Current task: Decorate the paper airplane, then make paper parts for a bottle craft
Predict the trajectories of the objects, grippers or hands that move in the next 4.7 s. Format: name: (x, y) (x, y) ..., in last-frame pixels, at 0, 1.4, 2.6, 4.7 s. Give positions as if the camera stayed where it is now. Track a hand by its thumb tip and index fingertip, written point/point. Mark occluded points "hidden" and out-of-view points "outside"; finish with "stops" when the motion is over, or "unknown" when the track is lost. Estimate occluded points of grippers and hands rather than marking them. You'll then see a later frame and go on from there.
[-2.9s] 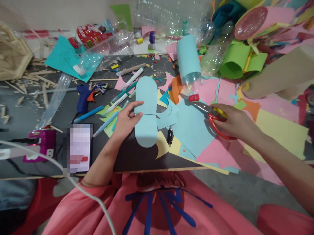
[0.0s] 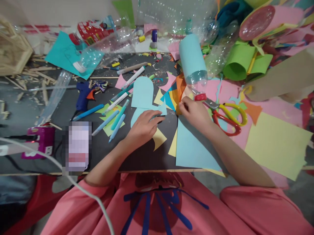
large peach paper sheet: (186, 93) (184, 98) (169, 109) (212, 126)
left hand: (153, 123)/(164, 121) (173, 96)/(183, 85) (151, 110)/(158, 100) (156, 140)/(165, 133)
right hand: (181, 104)/(179, 109) (185, 103)/(180, 91) (154, 107)/(147, 95) (243, 124)/(239, 112)

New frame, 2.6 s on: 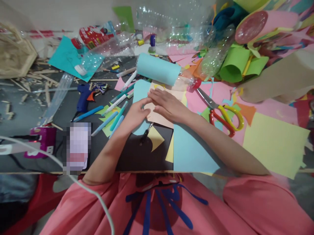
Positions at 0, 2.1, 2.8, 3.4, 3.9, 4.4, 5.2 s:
large peach paper sheet: (166, 111) (208, 129) (198, 132) (194, 124) (196, 124) (195, 127) (188, 129)
black pen: (146, 134) (146, 134) hidden hidden hidden (125, 106) (123, 118)
light blue pointed paper offcut: (145, 107) (145, 107) (145, 107) (145, 107) (145, 107) (134, 96) (134, 97)
left hand: (150, 111)/(156, 102) (154, 141)/(163, 134) (147, 130)/(152, 126) (159, 125)/(163, 113) (148, 131)/(154, 126) (132, 116)/(135, 113) (167, 128)/(164, 111)
right hand: (152, 108)/(145, 97) (240, 126)/(236, 114) (169, 132)/(162, 118) (159, 124)/(154, 108) (165, 120)/(162, 105) (161, 124)/(156, 111) (177, 81)/(170, 86)

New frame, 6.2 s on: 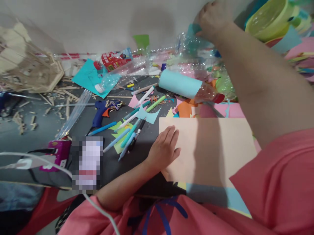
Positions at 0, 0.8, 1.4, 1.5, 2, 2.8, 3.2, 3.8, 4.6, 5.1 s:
longer light blue paper arch: (194, 31) (176, 93) (165, 127) (165, 127) (166, 124) stops
large peach paper sheet: (207, 151) (207, 153) (204, 167) stops
left hand: (178, 148)/(177, 132) (179, 148)/(180, 134) (174, 161)/(177, 148) (174, 157)/(175, 149) (174, 151)/(176, 136) (175, 153)/(177, 137) (176, 153)/(178, 137) (174, 152)/(177, 138) (172, 151)/(176, 137) (172, 151)/(177, 137)

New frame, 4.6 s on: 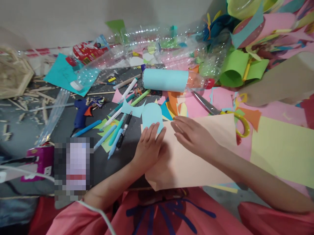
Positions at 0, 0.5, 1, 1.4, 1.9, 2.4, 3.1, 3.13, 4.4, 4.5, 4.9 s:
longer light blue paper arch: (152, 116) (152, 116) (152, 116) (152, 107) (151, 116) stops
black pen: (123, 131) (123, 131) (123, 131) (123, 132) (188, 91) (192, 121) (191, 119) stops
right hand: (177, 130)/(172, 123) (195, 103)/(191, 97) (179, 95)/(174, 97) (132, 121)/(129, 124) (160, 100)/(165, 107) (166, 120)/(168, 120) (167, 118)/(174, 122) stops

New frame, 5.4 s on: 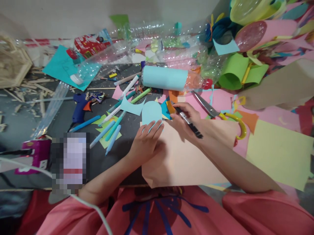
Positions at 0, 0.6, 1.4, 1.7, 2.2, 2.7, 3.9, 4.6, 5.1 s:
longer light blue paper arch: (152, 114) (151, 115) (146, 118) (149, 125) (158, 128) (152, 115) stops
large peach paper sheet: (188, 153) (189, 153) (198, 157) (201, 164) (201, 169) (196, 142) (170, 100) (176, 130) (174, 129)
black pen: (187, 121) (156, 106) stops
left hand: (163, 142)/(163, 126) (161, 140)/(161, 125) (147, 129)/(150, 122) (156, 136)/(156, 126) (152, 129)/(155, 117) (165, 127)/(166, 126) (144, 117)/(156, 122) (143, 122)/(143, 124) (127, 114)/(130, 118)
right hand: (170, 113)/(172, 109) (170, 117)/(165, 120) (184, 132)/(187, 137) (186, 140)/(190, 147) (181, 155)/(186, 160) (178, 121)/(180, 129) (168, 129)/(164, 112) (168, 140)/(163, 120) (174, 146)/(157, 123)

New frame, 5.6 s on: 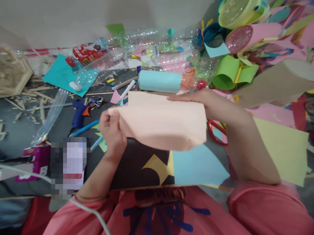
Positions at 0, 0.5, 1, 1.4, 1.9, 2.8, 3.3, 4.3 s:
large peach paper sheet: (164, 122) (179, 138) (171, 150) (173, 153) (173, 150) (179, 151) stops
left hand: (115, 110)/(117, 114) (139, 114)/(134, 120) (152, 126)/(147, 125) (152, 126)/(144, 123) (149, 121)/(144, 126) (156, 124)/(149, 129) (159, 125)/(151, 130) (153, 126)/(149, 130)
right hand: (181, 103)/(164, 100) (238, 125)/(182, 107) (173, 120)/(165, 113) (155, 127)/(159, 128) (170, 132)/(176, 129) (154, 123)/(157, 127) (154, 122)/(157, 126) (154, 124)/(157, 129)

